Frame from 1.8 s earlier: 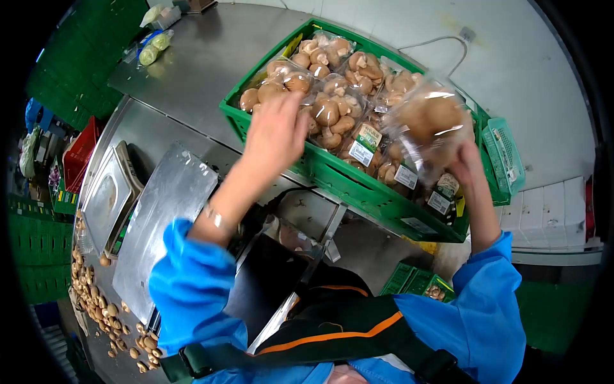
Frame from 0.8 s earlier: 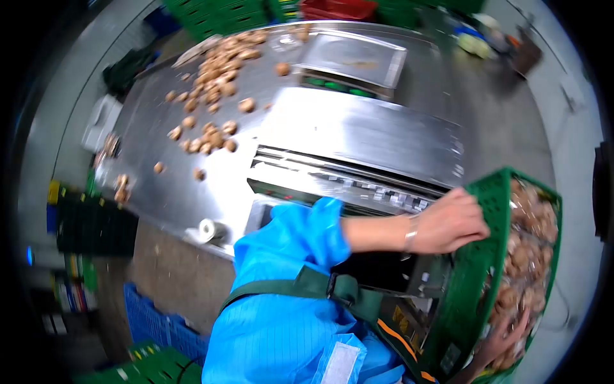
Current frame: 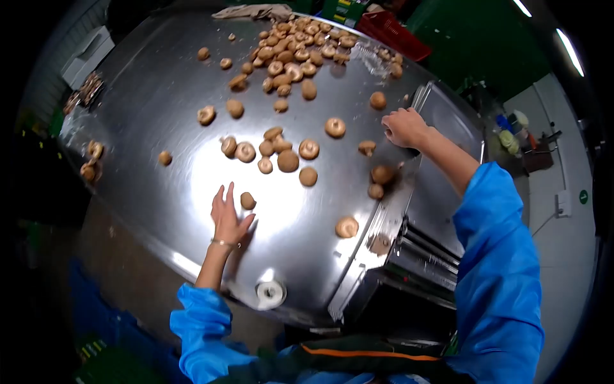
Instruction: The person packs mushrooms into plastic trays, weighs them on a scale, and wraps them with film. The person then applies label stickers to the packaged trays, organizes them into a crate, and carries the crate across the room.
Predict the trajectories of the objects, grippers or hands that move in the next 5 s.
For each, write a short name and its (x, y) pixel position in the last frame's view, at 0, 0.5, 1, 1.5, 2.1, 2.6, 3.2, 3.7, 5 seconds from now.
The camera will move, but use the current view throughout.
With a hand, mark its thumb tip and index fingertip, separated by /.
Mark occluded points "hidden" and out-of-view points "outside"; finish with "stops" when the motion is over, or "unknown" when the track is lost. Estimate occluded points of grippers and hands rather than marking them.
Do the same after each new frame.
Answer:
clear plastic mushroom tray: (370, 60) (370, 60) (357, 63) (359, 77) (350, 57) (322, 103) (344, 122) (349, 127) (332, 142)
small brown mushroom: (165, 157) (165, 157) (165, 157) (170, 123) hidden hidden hidden hidden hidden
brown mushroom: (206, 115) (206, 115) (206, 115) (240, 126) hidden hidden hidden hidden hidden
left hand: (251, 217)/(231, 184) (263, 189)/(245, 154) (176, 140)/(159, 131) (184, 120)/(171, 109) (268, 67)/(267, 67) (300, 101)/(303, 100) (351, 151)/(342, 146) (356, 157)/(344, 153) (345, 179)/(340, 174)
right hand: (389, 133)/(389, 129) (374, 78)/(378, 63) (363, 71)/(361, 63) (371, 79)/(377, 82) (359, 54)/(356, 39) (335, 114)/(334, 90) (351, 105)/(346, 129) (362, 105)/(363, 125) (337, 142)/(357, 132)

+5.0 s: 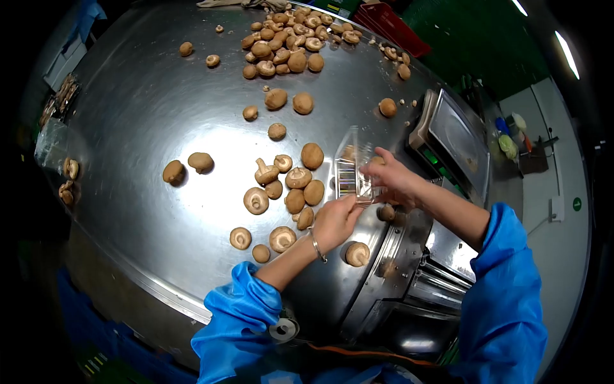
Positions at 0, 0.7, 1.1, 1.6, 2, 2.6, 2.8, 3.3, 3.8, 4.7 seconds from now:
clear plastic mushroom tray: (354, 168) (342, 187) (336, 177) (363, 136) (323, 168) (336, 167) (374, 150) (436, 142) (469, 148) (471, 145)
clear plastic mushroom tray: hidden hidden (178, 148) (158, 229) stops
left hand: (366, 211)/(360, 205) (368, 240)/(337, 238) (249, 245)/(219, 250) (272, 265)/(236, 221) (301, 215)/(271, 152) (343, 191)/(339, 153) (376, 158)/(372, 122) (449, 124)/(452, 102) (441, 145)/(446, 131) (394, 169)/(393, 148)
right hand: (361, 171)/(377, 151) (359, 183)/(363, 169) (362, 181)/(359, 152) (381, 152)/(382, 116) (316, 177)/(324, 153) (343, 187)/(344, 170) (367, 183)/(373, 160) (430, 152)/(428, 137) (465, 154)/(463, 154) (485, 150)/(488, 146)

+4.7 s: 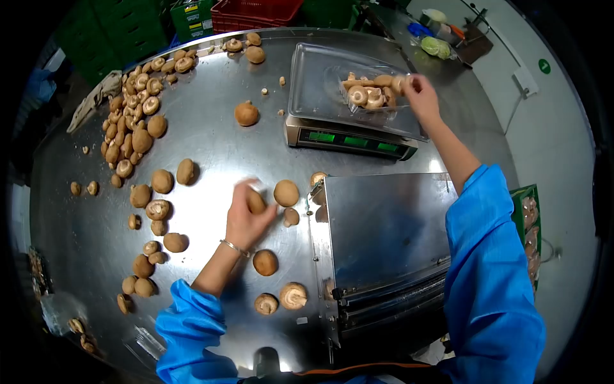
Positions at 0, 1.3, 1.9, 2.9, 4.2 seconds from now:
clear plastic mushroom tray: (370, 93) (370, 93) (370, 93) (458, 226) (467, 219)
left hand: (275, 207)/(259, 185) (367, 72)/(379, 51) (225, 10)/(225, 3) (446, 246)/(432, 217) (461, 163)/(454, 162)
right hand: (402, 84)/(404, 75) (450, 110)/(442, 101) (460, 95)/(458, 97) (486, 219)/(481, 203) (501, 169)/(493, 168)

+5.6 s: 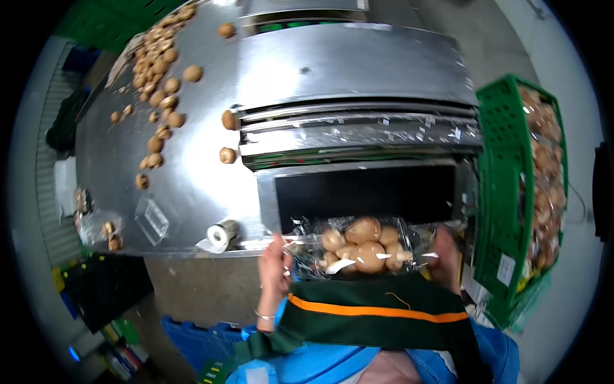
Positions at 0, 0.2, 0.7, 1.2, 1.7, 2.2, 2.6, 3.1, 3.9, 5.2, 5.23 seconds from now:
clear plastic mushroom tray: (363, 250) (367, 255) (506, 246) (530, 228) (544, 248) hidden hidden hidden hidden hidden hidden
clear plastic mushroom tray: (152, 221) (152, 221) (152, 221) (152, 221) (152, 221) (149, 226) (194, 78) (198, 40) (198, 78) outside outside
left hand: (279, 233)/(291, 244) (329, 240)/(338, 244) (525, 192)/(527, 186) (531, 190)/(543, 172) (490, 194)/(481, 189) (165, 228)/(162, 222) (153, 193)/(129, 188) (173, 130)/(146, 124) (164, 63)/(175, 60) (193, 57)/(186, 47) (196, 55)/(190, 45)
right hand: (432, 229)/(428, 224) (391, 243)/(391, 232) (535, 269)/(533, 236) (542, 228)/(546, 232) (549, 214)/(554, 206) (151, 193)/(155, 169) (195, 62)/(184, 51) (204, 39)/(196, 24) (201, 76)/(204, 76) outside outside

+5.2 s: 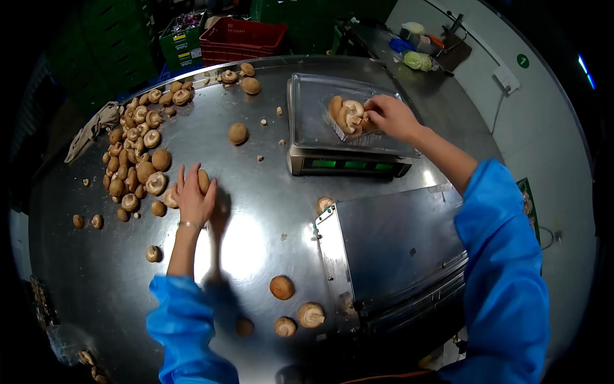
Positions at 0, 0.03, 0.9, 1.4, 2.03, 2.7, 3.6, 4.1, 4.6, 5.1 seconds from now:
clear plastic mushroom tray: (353, 119) (351, 120) (359, 112) (370, 121) (370, 121) (370, 121) (370, 121) (370, 121) (370, 121) (375, 112)
left hand: (210, 190)/(199, 169) (211, 184)/(201, 164) (231, 161)/(213, 150) (383, 128)/(388, 95) (256, 83)/(251, 88) (310, 159)/(303, 148) (399, 107)/(390, 79) (411, 95)/(385, 93) (241, 179)/(236, 175) (397, 82)/(370, 63)
right hand: (368, 120)/(370, 118) (365, 117)/(365, 114) (370, 117)/(369, 113) (493, 196)/(488, 189) (517, 208)/(513, 200) (385, 211)/(373, 200) (426, 183)/(416, 168) (482, 110)/(470, 104) (434, 112)/(432, 117) (402, 120)/(398, 112)

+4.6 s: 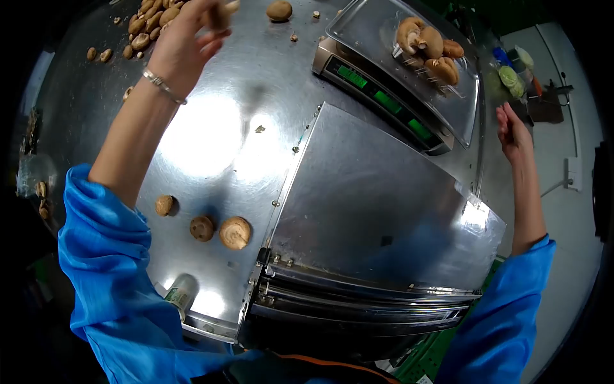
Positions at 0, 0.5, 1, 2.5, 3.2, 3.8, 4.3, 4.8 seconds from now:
clear plastic mushroom tray: (429, 54) (440, 47) (509, 153) (467, 254) (387, 353) (332, 356) (374, 374) outside
left hand: outside/(225, 5) outside (340, 101)/(311, 20) (495, 212)/(485, 207) (371, 353)/(365, 338) (296, 346)/(291, 355) (394, 361)/(388, 349) outside
right hand: (505, 103)/(500, 107) (467, 78)/(466, 72) (515, 219)/(514, 201) (503, 226)/(491, 226) (473, 370)/(454, 348) (396, 359)/(393, 354) outside outside/(464, 383)

